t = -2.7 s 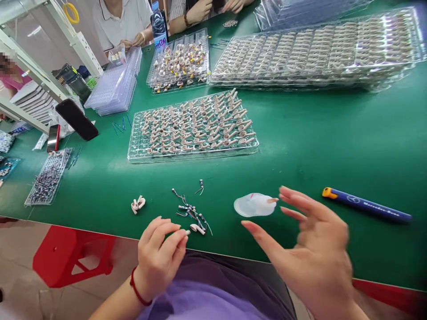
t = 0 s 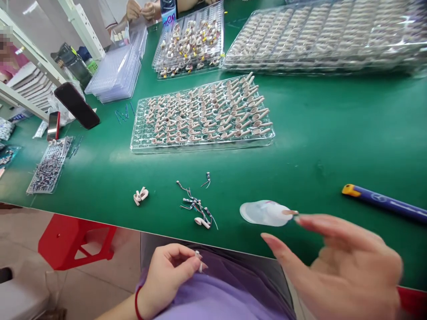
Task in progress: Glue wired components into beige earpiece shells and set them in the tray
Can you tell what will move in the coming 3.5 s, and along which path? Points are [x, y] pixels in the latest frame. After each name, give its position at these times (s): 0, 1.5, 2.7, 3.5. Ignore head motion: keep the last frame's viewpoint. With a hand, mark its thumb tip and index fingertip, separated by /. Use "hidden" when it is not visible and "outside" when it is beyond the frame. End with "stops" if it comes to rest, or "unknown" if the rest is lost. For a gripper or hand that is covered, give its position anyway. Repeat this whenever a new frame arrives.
beige earpiece shell: [199, 260] [203, 252] [191, 235] [139, 127]
left hand: [201, 258]/[201, 262] [206, 249]/[206, 257] [184, 243]/[197, 238] [145, 129]/[146, 129]
right hand: [262, 235]/[282, 218] [216, 253]/[207, 256] [234, 227]/[217, 216] [223, 224]/[213, 221]

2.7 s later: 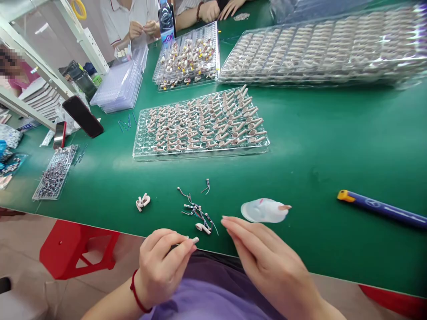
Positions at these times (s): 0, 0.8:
beige earpiece shell: [193, 241] [142, 136]
left hand: [187, 249]/[199, 244] [148, 137]/[149, 137]
right hand: [235, 233]/[218, 221] [224, 230]/[215, 227]

